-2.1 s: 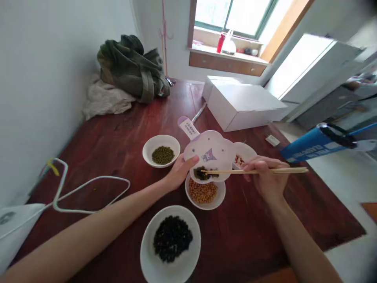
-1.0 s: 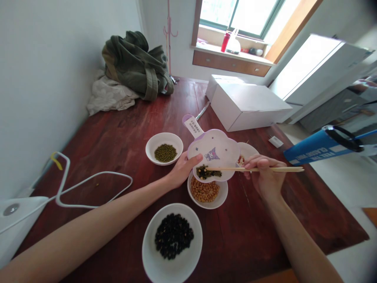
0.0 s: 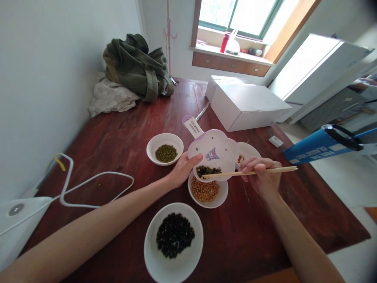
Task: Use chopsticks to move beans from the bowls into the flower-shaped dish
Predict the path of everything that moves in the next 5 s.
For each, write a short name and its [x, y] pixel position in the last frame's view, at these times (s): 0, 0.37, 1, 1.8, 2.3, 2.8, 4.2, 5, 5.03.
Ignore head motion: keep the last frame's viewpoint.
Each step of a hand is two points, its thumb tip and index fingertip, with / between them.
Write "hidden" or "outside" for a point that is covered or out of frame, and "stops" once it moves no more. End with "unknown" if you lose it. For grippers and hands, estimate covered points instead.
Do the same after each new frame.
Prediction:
purple and white flower-shaped dish: [213, 155] [214, 155] [214, 155] [214, 155] [214, 154] [212, 153] [211, 150] [213, 146] [213, 146]
pair of wooden chopsticks: [251, 172] [251, 171] [246, 172] [250, 186] [245, 186] [239, 208] [224, 200] [226, 193] [226, 192]
left hand: [202, 154]/[209, 156] [203, 155]/[209, 156] [203, 155]/[210, 156] [203, 155]/[210, 156] [203, 155]/[211, 155] [202, 153]/[209, 152] [205, 152]/[211, 151] [206, 152]/[215, 150] [206, 152]/[215, 150]
right hand: [258, 167]/[245, 174] [258, 166]/[245, 174] [253, 167]/[241, 174] [243, 193]/[235, 193] [240, 193]/[236, 195] [204, 198]/[206, 202] [217, 203]/[209, 208] [216, 197]/[215, 205] [216, 197]/[214, 204]

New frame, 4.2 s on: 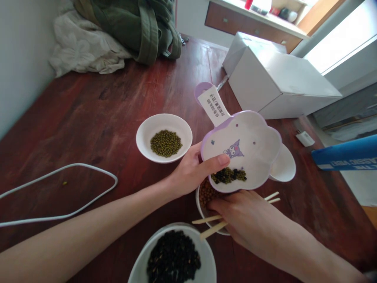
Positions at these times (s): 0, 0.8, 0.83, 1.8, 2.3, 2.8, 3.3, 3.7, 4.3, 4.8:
purple and white flower-shaped dish: [240, 151] [243, 145] [244, 145] [245, 147] [247, 147] [248, 147] [247, 146] [247, 146] [246, 144] [244, 142]
pair of wooden chopsticks: [239, 213] [245, 207] [245, 206] [247, 205] [246, 203] [244, 202] stops
left hand: [234, 156]/[233, 149] [234, 155]/[240, 149] [233, 155]/[240, 149] [233, 155]/[242, 156] [232, 153]/[241, 153] [231, 155]/[241, 153] [231, 154]/[237, 154] [232, 155]/[239, 154] [228, 152]/[237, 151] [226, 151]/[233, 149]
right hand: [228, 216]/[218, 220] [229, 210]/[227, 220] [229, 209]/[226, 218] [228, 201]/[220, 203] [224, 202]/[217, 202] [219, 204]/[217, 204] [223, 205]/[221, 212] [223, 204]/[220, 208] [217, 205]/[218, 209] [215, 206]/[217, 208]

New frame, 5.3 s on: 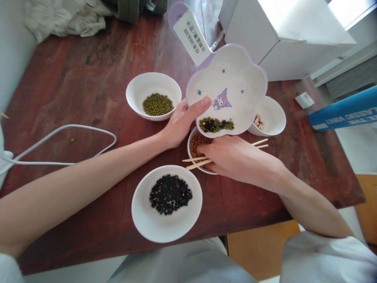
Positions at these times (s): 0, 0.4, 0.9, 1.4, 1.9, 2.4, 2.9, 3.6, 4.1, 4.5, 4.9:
purple and white flower-shaped dish: [227, 90] [226, 92] [226, 92] [227, 92] [223, 93] [222, 95] [222, 96] [219, 103] [219, 107] stops
pair of wooden chopsticks: [227, 154] [228, 154] [227, 154] [229, 154] [257, 156] [254, 157] [240, 154] [338, 155] [275, 137] [274, 135] [278, 130]
left hand: [208, 99]/[219, 102] [211, 99]/[218, 103] [210, 100]/[217, 103] [209, 98]/[217, 102] [205, 97]/[216, 102] [208, 95]/[216, 100] [209, 95]/[216, 99] [200, 97]/[212, 102] [198, 96]/[210, 105] stops
right hand: [206, 157]/[207, 160] [207, 157]/[209, 161] [210, 158]/[207, 161] [210, 158]/[207, 161] [237, 158]/[226, 162] [236, 162]/[223, 164] [219, 153]/[210, 156] outside/[280, 168] [308, 118]/[260, 145] [288, 124]/[260, 144] [305, 116]/[271, 136]

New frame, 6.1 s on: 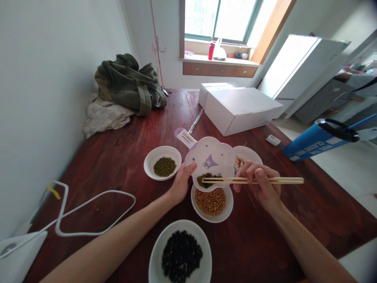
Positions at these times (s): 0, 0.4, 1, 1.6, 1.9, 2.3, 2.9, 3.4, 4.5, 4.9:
purple and white flower-shaped dish: [210, 164] [210, 164] [210, 163] [208, 162] [208, 162] [206, 162] [206, 161] [206, 159] [167, 211] [172, 218]
pair of wooden chopsticks: [252, 181] [254, 184] [257, 189] [259, 175] [263, 175] [295, 186] [287, 171] [281, 162] [238, 231] [235, 234]
left hand: [196, 162]/[205, 160] [196, 161]/[205, 161] [196, 161]/[204, 160] [194, 160]/[202, 157] [192, 159]/[199, 156] [193, 160]/[197, 158] [193, 160]/[199, 156] [189, 157]/[198, 156] [132, 217]/[149, 196] [137, 226]/[153, 200]
right hand: [257, 170]/[249, 186] [256, 176]/[251, 191] [254, 181]/[250, 197] [279, 151]/[271, 173] [286, 148]/[266, 153] [287, 152]/[276, 126] [289, 153]/[281, 130] [296, 153]/[290, 135] [263, 214]/[228, 230] [249, 230]/[220, 236]

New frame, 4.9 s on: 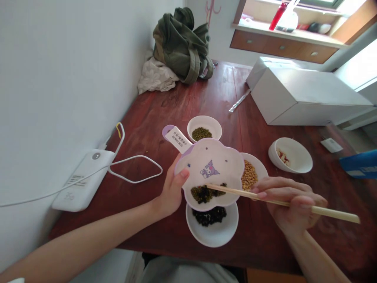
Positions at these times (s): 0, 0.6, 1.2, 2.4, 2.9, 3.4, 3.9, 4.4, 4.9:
pair of wooden chopsticks: [280, 201] [278, 204] [280, 195] [274, 200] [274, 206] [279, 203] [273, 200] [271, 203] [273, 205]
left hand: [184, 166]/[192, 155] [191, 172]/[201, 151] [193, 174]/[200, 153] [191, 176]/[203, 153] [190, 176]/[203, 153] [188, 176]/[202, 153] [195, 174]/[202, 152] stops
right hand: [303, 201]/[259, 199] [310, 206]/[262, 206] [300, 186]/[262, 194] [299, 187]/[261, 198] [285, 202]/[257, 206] [285, 202]/[258, 202] [293, 200]/[256, 202] [281, 198]/[253, 204] [288, 201]/[256, 206]

